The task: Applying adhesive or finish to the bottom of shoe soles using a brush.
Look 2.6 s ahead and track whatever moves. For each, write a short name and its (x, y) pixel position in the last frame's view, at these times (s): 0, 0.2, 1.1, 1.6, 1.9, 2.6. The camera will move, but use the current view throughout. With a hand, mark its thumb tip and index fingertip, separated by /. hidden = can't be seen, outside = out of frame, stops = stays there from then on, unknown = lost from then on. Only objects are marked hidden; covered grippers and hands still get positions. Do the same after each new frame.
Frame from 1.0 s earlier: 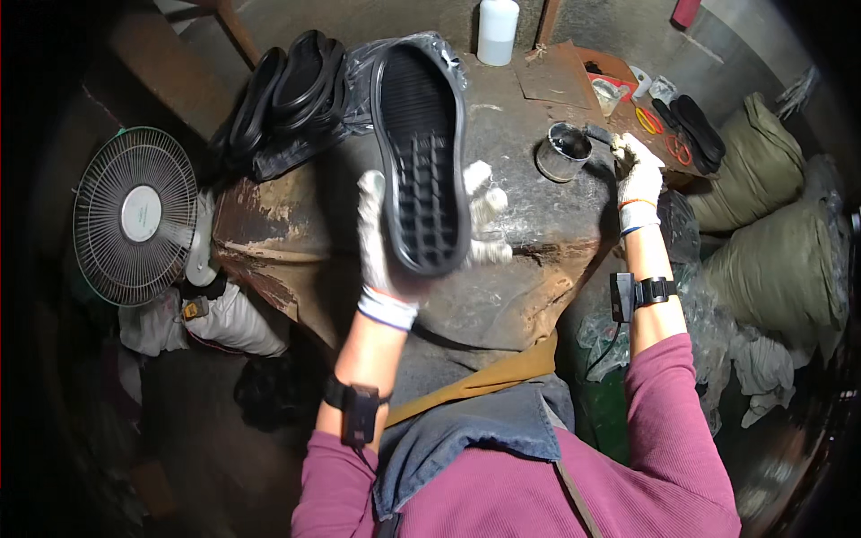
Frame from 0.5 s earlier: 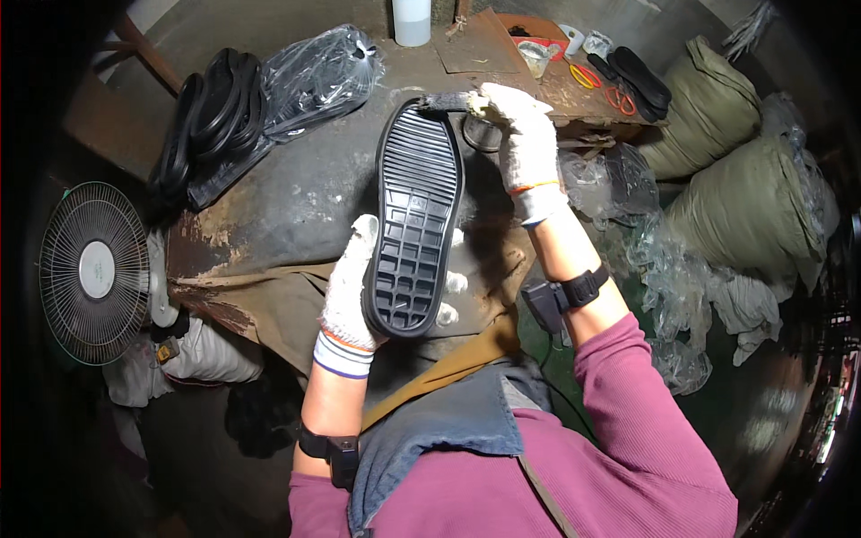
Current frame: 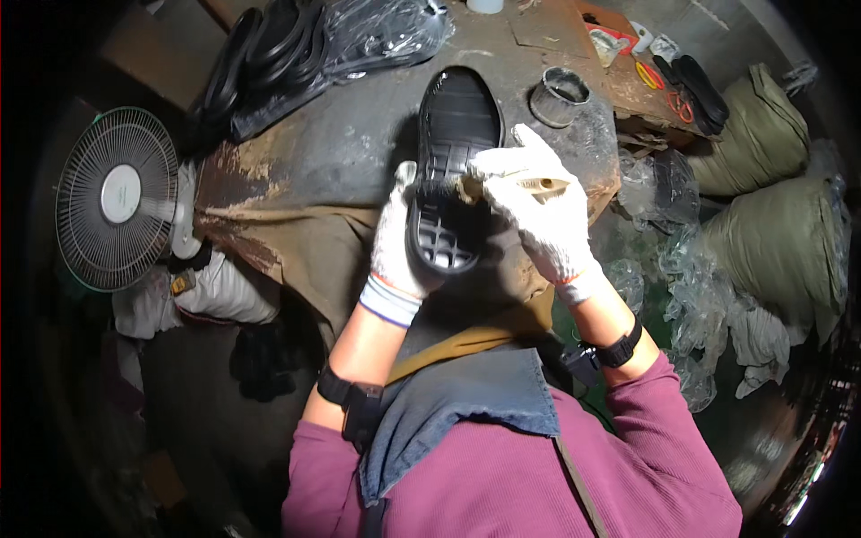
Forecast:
black rubber shoe sole: (453, 168) (436, 148) (467, 211) (460, 224) (452, 214) (390, 161)
wooden-handled brush: (509, 187) (487, 240) (538, 117) (511, 131) (510, 125) (440, 270)
left hand: (419, 177)/(477, 165) (388, 153)/(447, 144) (413, 202)/(476, 217) (407, 210)/(476, 213) (400, 208)/(471, 208) (339, 181)/(414, 157)
right hand: (489, 187)/(486, 168) (490, 238)/(485, 221) (523, 126)/(515, 113) (499, 148)/(494, 134) (494, 139)/(488, 128) (448, 287)/(429, 268)

